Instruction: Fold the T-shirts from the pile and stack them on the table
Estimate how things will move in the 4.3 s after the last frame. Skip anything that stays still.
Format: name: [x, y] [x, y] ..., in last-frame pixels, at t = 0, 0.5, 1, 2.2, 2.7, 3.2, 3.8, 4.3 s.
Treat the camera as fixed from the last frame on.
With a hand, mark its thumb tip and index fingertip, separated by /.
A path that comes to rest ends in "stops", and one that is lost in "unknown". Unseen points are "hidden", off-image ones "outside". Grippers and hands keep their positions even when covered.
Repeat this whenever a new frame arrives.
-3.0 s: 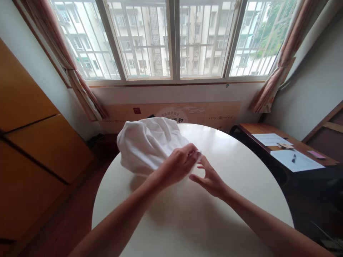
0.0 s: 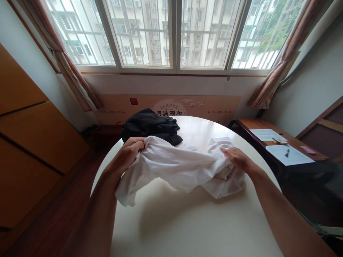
white T-shirt: [182, 168] [187, 166] [179, 162] [184, 184] [186, 178] [177, 169] [180, 172] [181, 168]
left hand: [147, 147]/[145, 152] [149, 133]/[152, 133] [119, 130]/[117, 129] [158, 143]/[157, 150] [175, 126]/[175, 130] unknown
right hand: [219, 148]/[228, 161] [201, 166]/[197, 155] [205, 162]/[212, 156] [248, 142]/[245, 137] [249, 145]/[241, 139] [250, 149]/[248, 141] [221, 152]/[224, 154] [212, 141]/[214, 135]

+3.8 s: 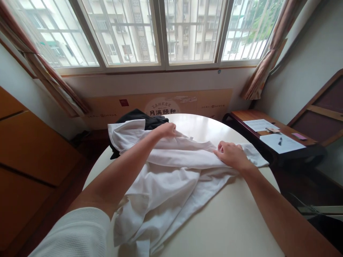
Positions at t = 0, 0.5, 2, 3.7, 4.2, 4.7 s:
white T-shirt: [174, 175] [175, 170] [183, 183] [179, 172] [176, 170] [173, 169]
left hand: [174, 133]/[173, 133] [188, 150]/[187, 143] [125, 207]/[138, 186] [161, 120]/[162, 117] [165, 122]/[161, 124] [164, 122]/[165, 122]
right hand: [215, 150]/[219, 151] [206, 140]/[207, 132] unknown

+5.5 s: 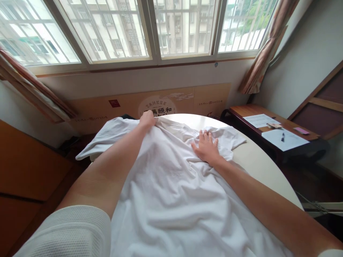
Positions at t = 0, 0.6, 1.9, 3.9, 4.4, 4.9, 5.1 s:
white T-shirt: [174, 178] [181, 180] [174, 190] hidden hidden outside [163, 234]
left hand: [155, 119]/[153, 117] [189, 131]/[186, 125] outside/[231, 237] unknown
right hand: [193, 142]/[201, 130] [206, 139]/[213, 133] [224, 140]/[228, 135] unknown

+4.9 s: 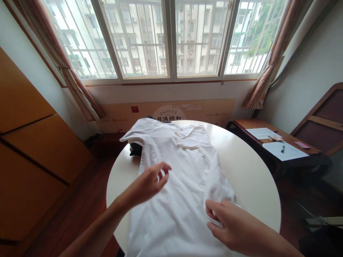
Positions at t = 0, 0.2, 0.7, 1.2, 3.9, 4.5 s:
white T-shirt: [177, 182] [179, 177] [180, 167] [178, 166] [185, 172] [186, 168]
left hand: [169, 177]/[172, 175] [181, 142]/[182, 135] [179, 112]/[180, 114] [197, 135]/[199, 134] [195, 130]/[193, 126] [206, 129]/[204, 125]
right hand: [212, 225]/[216, 226] [217, 232]/[218, 229] unknown

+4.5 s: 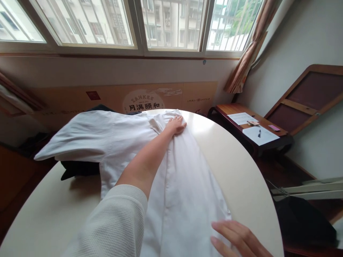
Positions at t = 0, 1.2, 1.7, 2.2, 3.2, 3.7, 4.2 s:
white T-shirt: [163, 175] hidden hidden [145, 242] [160, 190] [161, 185] [164, 181]

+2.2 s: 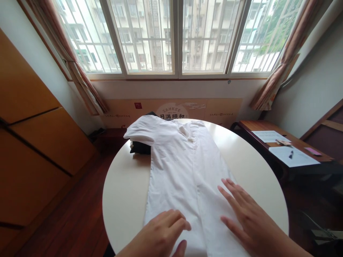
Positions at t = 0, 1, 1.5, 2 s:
white T-shirt: [185, 178] [186, 172] [186, 171] [188, 169]
left hand: [178, 238]/[193, 225] [188, 134]/[184, 134] [181, 129]/[179, 125] [174, 122]/[171, 117]
right hand: [224, 215]/[219, 190] [221, 214]/[212, 197] [211, 178]/[207, 165] [205, 162]/[203, 151]

